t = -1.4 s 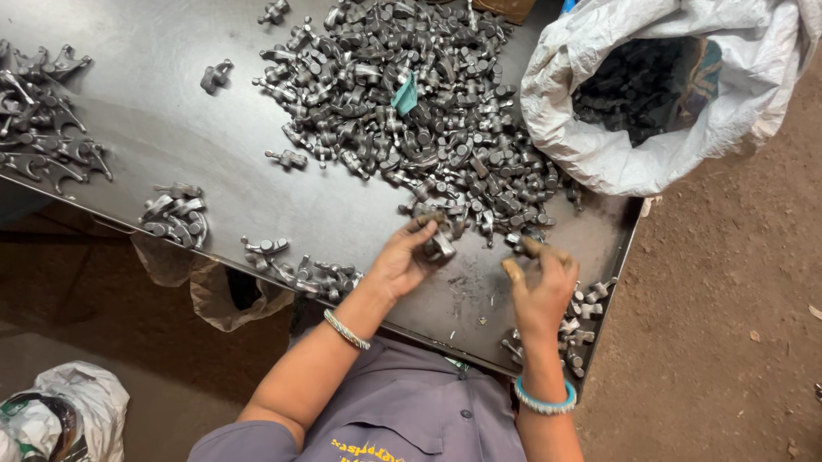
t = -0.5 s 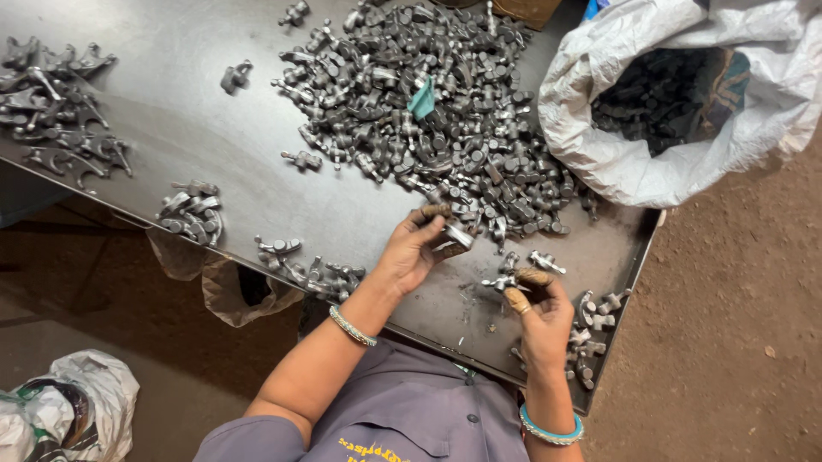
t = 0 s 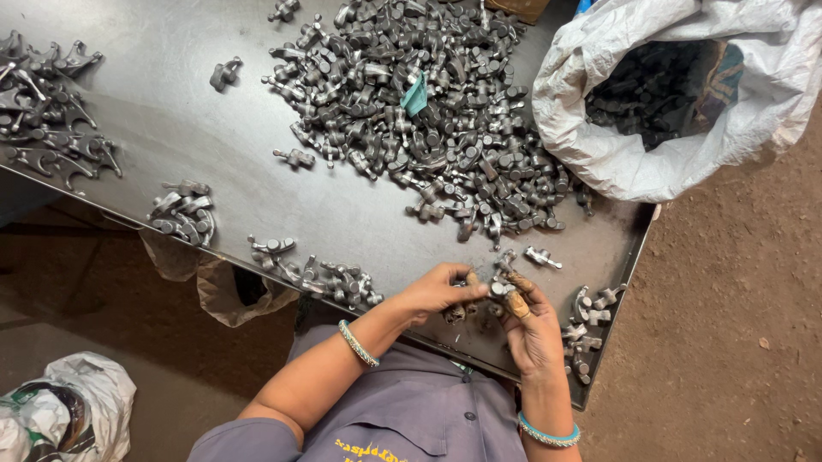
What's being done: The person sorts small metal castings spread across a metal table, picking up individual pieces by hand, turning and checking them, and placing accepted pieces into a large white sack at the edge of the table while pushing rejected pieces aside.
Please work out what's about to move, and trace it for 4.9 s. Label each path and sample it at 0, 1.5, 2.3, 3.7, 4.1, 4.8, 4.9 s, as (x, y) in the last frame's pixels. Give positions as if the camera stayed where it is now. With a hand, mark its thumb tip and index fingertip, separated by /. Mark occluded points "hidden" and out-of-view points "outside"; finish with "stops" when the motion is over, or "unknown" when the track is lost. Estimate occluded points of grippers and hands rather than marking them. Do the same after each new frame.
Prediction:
handful of metal castings: (457, 298) hidden (475, 252) (437, 251) (454, 263) stops
small metal casting: (500, 289) (494, 270) hidden hidden hidden hidden hidden
small metal casting: (542, 258) (542, 258) (542, 258) (531, 262) (494, 257) (490, 264) (490, 264)
small metal casting: hidden (449, 226) (506, 260) hidden hidden hidden hidden
left hand: (486, 286)/(480, 293) (458, 253)/(451, 218) (501, 241)/(502, 238) (446, 218)/(457, 228) (481, 253)/(477, 256) (473, 240)/(472, 260) (473, 240)/(472, 260)
right hand: (516, 298)/(517, 283) (506, 277)/(508, 262) (521, 267)/(532, 248) (535, 267)/(549, 254) (509, 252)/(513, 237) (504, 251)/(501, 247) (503, 251)/(501, 248)

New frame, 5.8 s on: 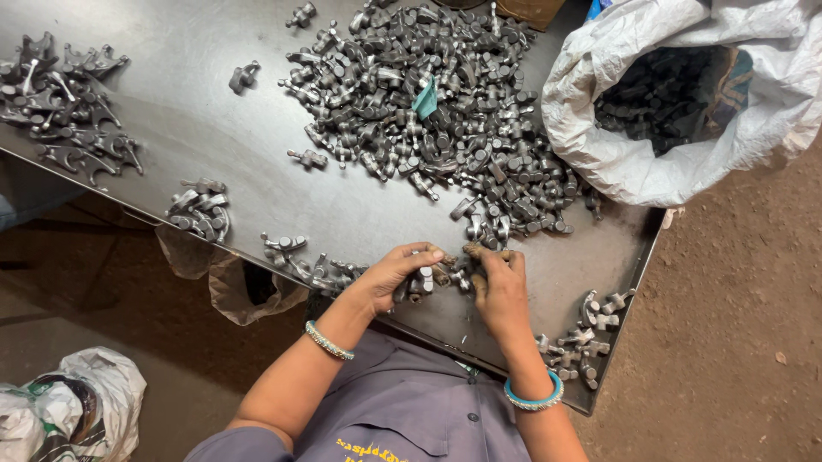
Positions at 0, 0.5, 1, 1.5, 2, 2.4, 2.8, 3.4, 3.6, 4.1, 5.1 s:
handful of metal castings: (419, 281) (418, 283) (454, 292) (474, 275) hidden hidden hidden hidden hidden hidden hidden
small metal casting: (462, 273) (496, 273) (521, 289) hidden hidden hidden hidden hidden hidden hidden hidden
small metal casting: hidden (444, 262) (490, 266) (533, 293) (584, 325) (758, 325) hidden hidden hidden hidden hidden
small metal casting: hidden hidden hidden hidden hidden hidden hidden (634, 297) (619, 305) outside hidden
small metal casting: hidden hidden hidden hidden hidden hidden hidden hidden hidden (597, 255) (613, 300)
left hand: (438, 255)/(445, 258) (436, 264)/(438, 259) (474, 273)/(486, 270) (493, 251)/(505, 254) (783, 185)/(711, 140) (595, 241)/(608, 181) (583, 258)/(605, 195) (615, 314)/(623, 263) (604, 307)/(592, 293) (597, 280)/(608, 249) (602, 295)/(587, 300)
right hand: (476, 276)/(475, 247) (505, 282)/(513, 265) (538, 288)/(527, 277) (498, 287)/(513, 260) (569, 330)/(590, 313) (747, 325)/(768, 314) (655, 237)/(685, 212) (639, 305)/(671, 292) (627, 319)/(641, 299) (808, 384)/outside (676, 336)/(682, 301)

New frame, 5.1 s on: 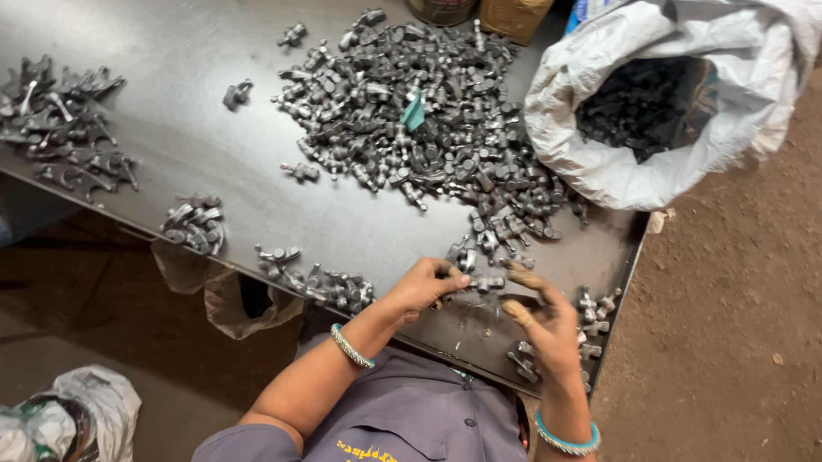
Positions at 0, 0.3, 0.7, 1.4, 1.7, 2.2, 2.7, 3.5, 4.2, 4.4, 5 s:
small metal casting: (484, 282) (481, 292) (485, 293) (508, 287) (504, 297) hidden hidden hidden hidden hidden hidden
small metal casting: (462, 255) (462, 255) (462, 255) (465, 254) (477, 266) (474, 269) (504, 295) (514, 305) hidden hidden hidden
handful of metal castings: hidden hidden hidden hidden hidden (448, 286) (450, 294) (458, 299) (443, 264) (458, 286) (467, 316)
left hand: (473, 278)/(467, 284) (464, 277)/(470, 292) (470, 271)/(474, 294) (461, 264)/(455, 242) (469, 279)/(461, 261) (457, 262)/(455, 268) (468, 296)/(475, 278) (471, 283)/(476, 282) (434, 228)/(453, 246) (460, 249)/(470, 274) (477, 277)/(479, 309)
right hand: (513, 306)/(520, 278) (504, 293)/(502, 282) (504, 294)/(498, 289) (515, 293)/(526, 279) (519, 302)/(510, 293) (475, 291)/(486, 256) (495, 306)/(517, 275) (533, 294)/(518, 297) (469, 279)/(499, 263) (480, 283)/(488, 264) (507, 292)/(509, 282)

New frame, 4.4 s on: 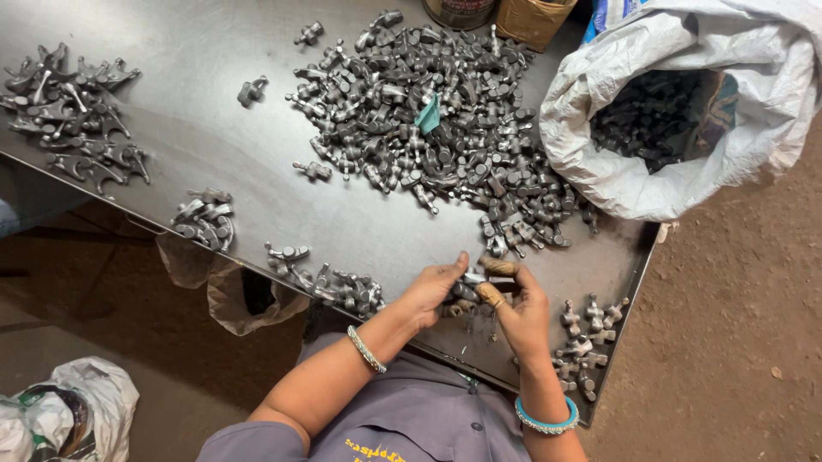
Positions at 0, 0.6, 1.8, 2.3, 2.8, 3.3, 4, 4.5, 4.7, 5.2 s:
teal paper tag: (428, 115) (428, 115) (428, 115) (428, 115) (428, 115) (428, 115) (428, 115) (438, 169) (436, 180) (436, 180)
handful of metal castings: (464, 289) (472, 319) (438, 266) (446, 274) (461, 286) (626, 123) hidden hidden hidden hidden
small metal casting: hidden hidden (502, 289) (525, 306) (508, 315) (630, 366) hidden hidden hidden hidden
small metal casting: hidden hidden hidden hidden hidden hidden hidden (551, 259) (550, 286) (484, 309)
left hand: (467, 251)/(476, 277) (483, 280)/(484, 313) (437, 230)/(445, 249) (450, 238)/(456, 256) (468, 252)/(474, 270) (649, 143)/(613, 115) (450, 198)/(485, 147) (461, 258)/(457, 193) (479, 279)/(474, 224) (478, 295)/(484, 282)
right hand: (486, 286)/(495, 267) (512, 297)/(515, 287) (496, 296)/(515, 282) (536, 313)/(523, 300) (524, 314)/(517, 300) (641, 369)/(643, 355) (642, 339)/(653, 334) (539, 269)/(556, 252) (530, 287)/(553, 277) (500, 315)/(495, 298)

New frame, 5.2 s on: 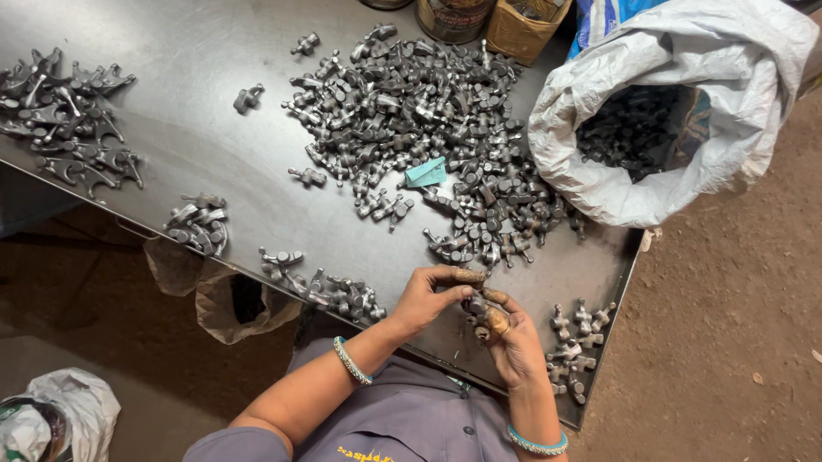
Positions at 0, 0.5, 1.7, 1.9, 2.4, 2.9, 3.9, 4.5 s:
small metal casting: (477, 305) (480, 312) (481, 298) (480, 304) (479, 308) (486, 310) (636, 433) hidden
small metal casting: hidden hidden hidden hidden hidden hidden (459, 267) (482, 302)
left hand: (471, 291)/(476, 277) (478, 307)/(482, 290) (463, 295)/(465, 277) (467, 294)/(468, 288) (465, 292)/(468, 283) (467, 296)/(469, 286) (446, 261)/(466, 237) (467, 305)/(466, 287)
right hand: (493, 312)/(488, 295) (496, 318)/(487, 301) (497, 305)/(498, 281) (498, 307)/(493, 291) (499, 312)/(493, 300) (523, 307)/(500, 303) (632, 402)/(643, 415) (497, 316)/(501, 288)

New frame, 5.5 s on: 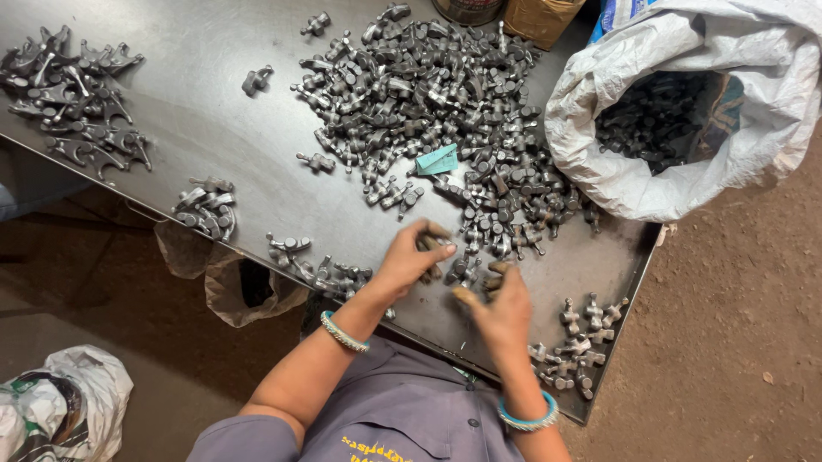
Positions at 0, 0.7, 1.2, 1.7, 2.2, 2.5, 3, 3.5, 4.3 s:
small metal casting: (464, 271) (512, 300) hidden hidden hidden hidden hidden hidden hidden
small metal casting: hidden (468, 296) (472, 292) (495, 299) (493, 302) (478, 305) hidden hidden hidden
small metal casting: hidden (470, 267) (473, 268) (473, 268) (473, 268) (473, 268) (485, 276) (508, 290) hidden
handful of metal castings: (430, 246) (453, 269) (435, 269) (452, 291) (458, 320) (454, 310) (426, 263) (446, 282) (588, 188)
left hand: (455, 251)/(447, 238) (472, 283)/(461, 257) (445, 236)/(453, 254) (475, 309)/(471, 286) (478, 289)/(485, 305) (470, 271)/(479, 297) (427, 221)/(441, 250) (452, 241)/(459, 266) (586, 136)/(612, 157)
right hand: (456, 290)/(495, 270) (523, 309)/(524, 298) (457, 294)/(485, 286) (511, 307)/(522, 288) (514, 301)/(510, 295) (495, 309)/(498, 302) (480, 285)/(496, 271) (519, 295)/(507, 284) (489, 275)/(508, 248)

